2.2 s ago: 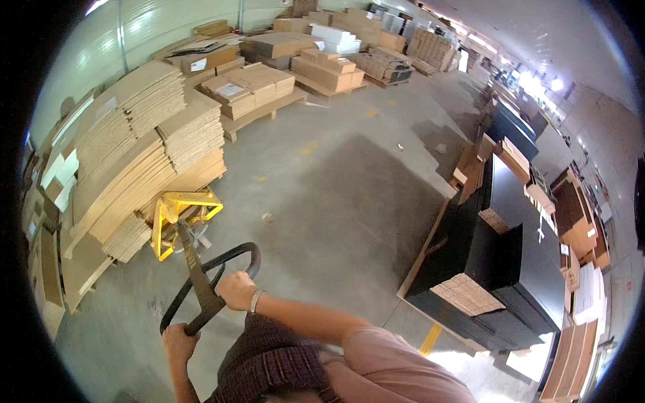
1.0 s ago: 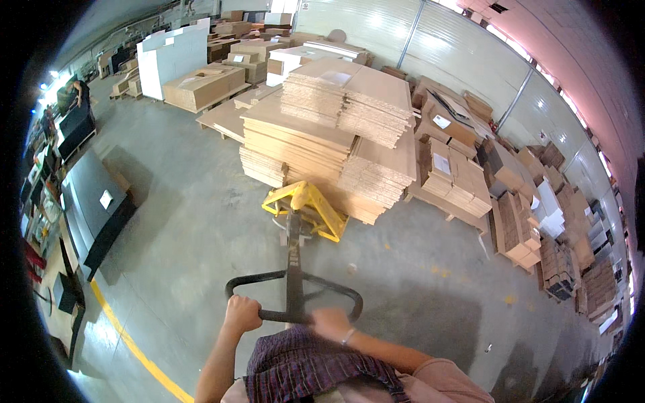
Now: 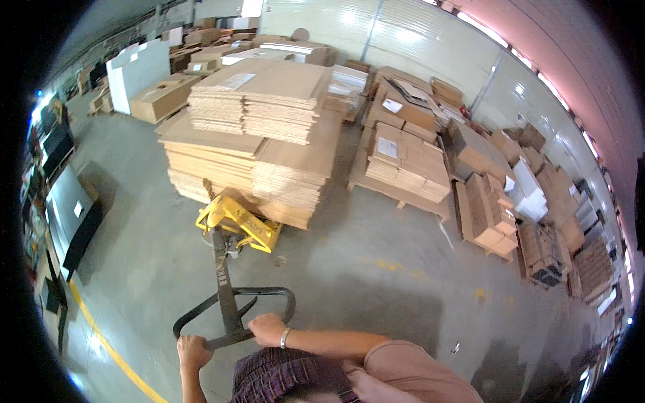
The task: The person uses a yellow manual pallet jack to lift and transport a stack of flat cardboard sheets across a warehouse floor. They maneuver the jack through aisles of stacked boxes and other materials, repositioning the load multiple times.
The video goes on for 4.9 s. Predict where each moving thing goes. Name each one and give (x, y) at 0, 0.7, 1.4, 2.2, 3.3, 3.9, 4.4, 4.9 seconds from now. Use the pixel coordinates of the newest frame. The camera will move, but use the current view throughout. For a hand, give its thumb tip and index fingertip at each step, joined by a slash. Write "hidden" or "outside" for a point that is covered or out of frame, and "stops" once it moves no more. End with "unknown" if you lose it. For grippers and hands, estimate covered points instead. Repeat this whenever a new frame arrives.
yellow manual pallet jack: (230, 222) (251, 220) (265, 207) (282, 217) (325, 243) (371, 258) (391, 277) (422, 278)
stack of flat tan cardboard sheets: (254, 139) (272, 140) (283, 132) (295, 133) (327, 149) (370, 161) (393, 177) (422, 183)
left hand: (209, 349)/(205, 348) (234, 350)/(229, 351) (267, 334)/(261, 333) (309, 339)/(303, 337) (362, 358)/(350, 358) (406, 364)/(396, 366) (430, 359)/(423, 363) (455, 356)/(448, 358)
right hand: (259, 335)/(260, 332) (284, 327)/(284, 325) (315, 297)/(315, 296) (352, 292)/(351, 291) (393, 310)/(389, 310) (425, 315)/(423, 315) (447, 314)/(443, 313) (466, 310)/(460, 310)

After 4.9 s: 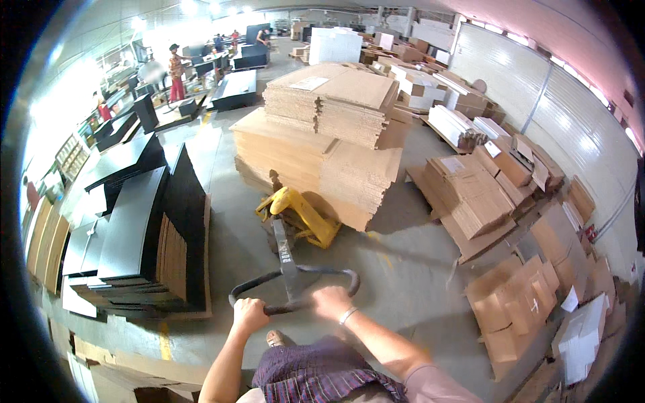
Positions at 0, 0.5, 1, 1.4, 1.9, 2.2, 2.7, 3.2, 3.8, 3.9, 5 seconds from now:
yellow manual pallet jack: (288, 214) (327, 231) (362, 253) (388, 274) (415, 292) (426, 298) (440, 283) (431, 261) (324, 225) (319, 221) (271, 173)
stack of flat tan cardboard sheets: (321, 143) (357, 148) (391, 161) (415, 172) (434, 190) (443, 195) (451, 180) (440, 166) (339, 122) (334, 119) (296, 106)
left hand: (266, 317)/(263, 312) (305, 344)/(300, 342) (357, 375)/(345, 373) (401, 386)/(389, 386) (445, 392)/(430, 396) (459, 392)/(442, 398) (464, 380)/(450, 384) (411, 326)/(412, 322) (270, 175)/(261, 170) (268, 170)/(258, 164) (289, 128)/(278, 123)
right hand: (321, 304)/(320, 302) (362, 322)/(361, 320) (403, 340)/(401, 337) (440, 346)/(436, 345) (470, 349)/(466, 348) (484, 346)/(478, 346) (491, 324)/(486, 323) (468, 262)/(479, 240) (363, 172)/(387, 168) (359, 169)/(384, 167) (352, 190)/(358, 192)

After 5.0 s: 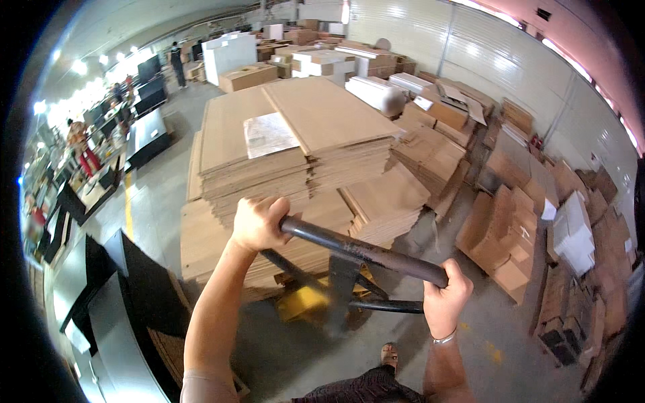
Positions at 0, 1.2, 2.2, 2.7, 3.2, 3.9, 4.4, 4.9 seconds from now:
yellow manual pallet jack: (324, 296) (380, 318) (432, 283) (454, 302) (482, 299) (469, 259) (472, 260) (489, 307)
stack of flat tan cardboard sheets: (297, 186) (375, 200) (424, 195) (455, 224) (487, 227) (458, 182) (456, 176) (493, 230)
left hand: (295, 216)/(278, 217) (272, 207)/(261, 210) (256, 370)/(223, 361) outside outside (485, 364)/(476, 375) (511, 351)/(505, 361) (502, 371)/(495, 380)
right hand: (426, 271)/(439, 273) (424, 273)/(434, 271) (467, 282)/(468, 276) (494, 342)/(496, 340) (506, 335)/(505, 335) (504, 288)/(504, 289) (512, 317)/(507, 316) (512, 334)/(506, 334)

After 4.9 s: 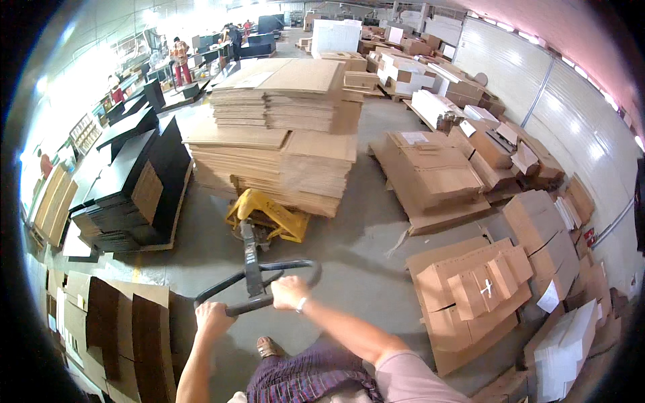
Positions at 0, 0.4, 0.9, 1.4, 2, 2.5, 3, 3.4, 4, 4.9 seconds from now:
yellow manual pallet jack: (257, 216) (243, 212) (234, 202) (231, 198) (221, 199) (219, 207) (221, 218) (224, 211) (224, 195) (230, 193)
stack of flat tan cardboard sheets: (275, 135) (228, 128) (208, 114) (203, 109) (175, 111) (157, 128) (158, 157) (174, 132) (182, 108) (197, 112)
left hand: (237, 317)/(225, 313) (222, 323)/(211, 319) (195, 253)/(188, 251) (182, 232)/(179, 230) (134, 221)/(136, 218) (135, 220)/(139, 216) (141, 295)/(142, 293) (136, 284)/(137, 283) (170, 132)/(167, 126) (198, 102)/(195, 100)
right hand: (281, 297)/(281, 294) (269, 310)/(272, 306) (247, 236)/(254, 235) (237, 221)/(245, 215) (152, 233)/(166, 229) (165, 235)/(174, 226) (168, 313)/(173, 312) (160, 305)/(168, 303) (212, 130)/(212, 126) (229, 109)/(232, 102)

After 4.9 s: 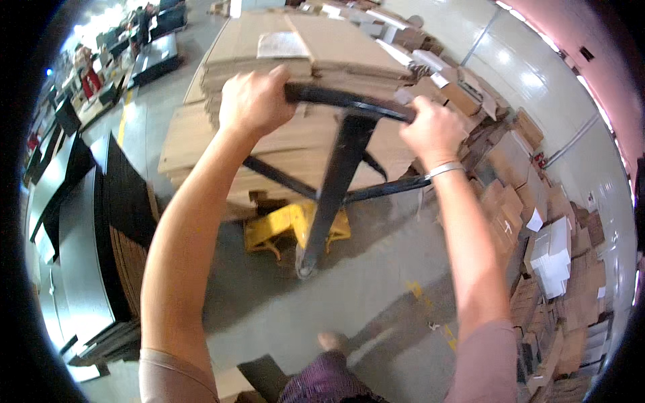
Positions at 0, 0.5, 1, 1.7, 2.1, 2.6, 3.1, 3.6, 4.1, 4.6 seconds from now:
stack of flat tan cardboard sheets: (287, 116) (309, 140) (339, 140) (287, 116) stops
right hand: (411, 121)/(414, 107) (406, 111)/(412, 101) (412, 115)/(413, 111) (408, 298)/(401, 289) (473, 314)/(475, 313) (469, 257)/(471, 256) (482, 261)/(482, 262) (482, 259)/(482, 260) (481, 259)/(481, 260) (464, 254)/(465, 254)

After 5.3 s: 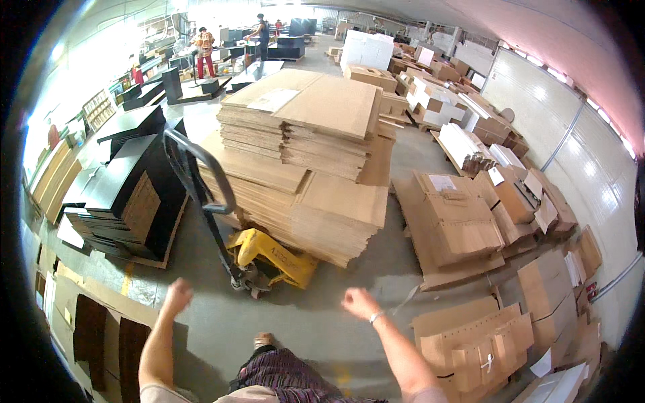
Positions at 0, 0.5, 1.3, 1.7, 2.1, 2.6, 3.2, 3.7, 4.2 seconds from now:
yellow manual pallet jack: (262, 258) (252, 254) (247, 253) (249, 256) (245, 255) (248, 254) (247, 256) (248, 251) (252, 247)
stack of flat tan cardboard sheets: (300, 163) (232, 142) (158, 169) (155, 193) (152, 200) (156, 202) (158, 199) (185, 155) (198, 143)
left hand: (192, 293)/(188, 289) (169, 148)/(172, 125) (120, 212)/(112, 208) (108, 260)/(100, 257) (112, 229)/(109, 224) (111, 236)/(104, 233) (105, 255)/(98, 257) (168, 153)/(164, 146) (188, 138)/(184, 132)
right hand: (342, 302)/(348, 301) (202, 166)/(218, 156) (139, 267)/(141, 264) (135, 321)/(134, 318) (141, 282)/(144, 279) (140, 293)/(141, 292) (135, 318)/(133, 317) (208, 174)/(208, 171) (234, 152)/(236, 156)

